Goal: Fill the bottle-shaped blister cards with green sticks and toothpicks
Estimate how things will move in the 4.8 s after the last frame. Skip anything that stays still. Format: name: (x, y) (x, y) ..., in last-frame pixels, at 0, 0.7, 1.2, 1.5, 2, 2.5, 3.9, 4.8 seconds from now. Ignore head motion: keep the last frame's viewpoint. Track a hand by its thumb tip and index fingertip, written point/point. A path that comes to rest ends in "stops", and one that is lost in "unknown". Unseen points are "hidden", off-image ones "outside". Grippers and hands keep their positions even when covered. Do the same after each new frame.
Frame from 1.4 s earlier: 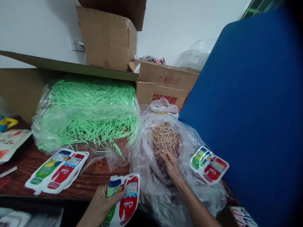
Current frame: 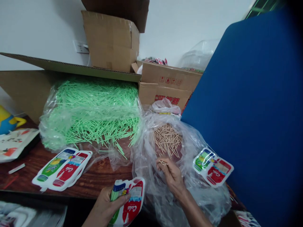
bottle-shaped cola blister card: (127, 202) (126, 204) (122, 212) (121, 212) (119, 200) (116, 189) (119, 179) (124, 176)
small bunch of toothpicks: (163, 163) (160, 163) (142, 166) (137, 170) (133, 172) (125, 182) (130, 169) hidden
left hand: (131, 194)/(127, 201) (131, 195)/(126, 203) (128, 200)/(130, 202) (126, 202)/(128, 199) (124, 193)/(125, 191) (121, 183)/(123, 183) (122, 175)/(121, 177) (126, 174)/(117, 183)
right hand: (161, 164)/(156, 164) (158, 167)/(153, 165) (142, 159)/(140, 160) (136, 165)/(134, 166) (134, 168)/(132, 157) (130, 176)/(131, 171) (128, 177)/(129, 166) (138, 168)/(136, 171)

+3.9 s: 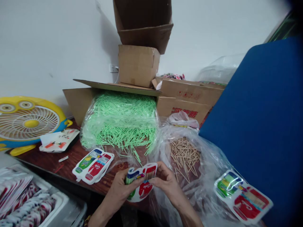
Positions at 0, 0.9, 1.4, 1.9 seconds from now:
bottle-shaped cola blister card: (141, 182) (146, 180) (198, 184) (236, 194)
left hand: (143, 179)/(142, 181) (146, 179)/(139, 186) (155, 187)/(153, 179) (139, 185)/(139, 180)
right hand: (150, 181)/(150, 172) (159, 174)/(157, 178) (213, 181)/(207, 185) (257, 192)/(253, 193)

